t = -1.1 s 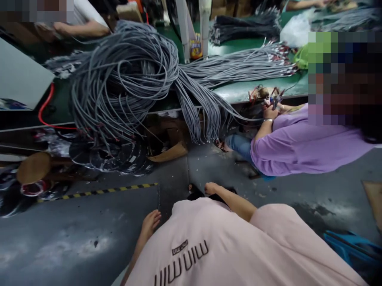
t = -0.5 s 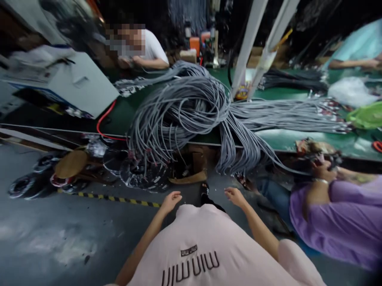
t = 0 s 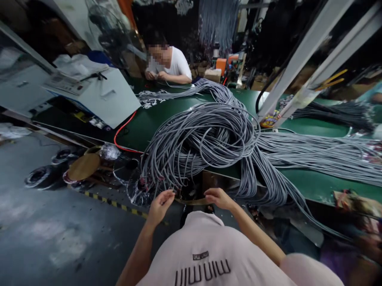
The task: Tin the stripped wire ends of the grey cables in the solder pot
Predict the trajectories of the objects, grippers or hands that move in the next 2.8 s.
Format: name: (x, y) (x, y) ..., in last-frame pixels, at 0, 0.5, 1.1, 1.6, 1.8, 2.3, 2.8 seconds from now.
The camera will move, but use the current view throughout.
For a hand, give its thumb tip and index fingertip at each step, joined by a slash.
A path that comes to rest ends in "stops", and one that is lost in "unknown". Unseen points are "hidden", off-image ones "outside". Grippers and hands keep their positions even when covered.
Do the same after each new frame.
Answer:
bundle of grey cables: (199, 123) (199, 123) (191, 123) (196, 123) (201, 131) (239, 164) (253, 207)
left hand: (173, 197)/(172, 191) (158, 118)/(158, 124) (162, 140)/(163, 137) (178, 133)/(176, 126) (183, 158)/(180, 138) (192, 219)/(203, 208) (232, 221)/(268, 260)
right hand: (207, 196)/(204, 196) (181, 144)/(184, 145) (186, 128)/(180, 129) (187, 125)/(179, 127) (197, 136)/(185, 135) (236, 207)/(218, 189) outside

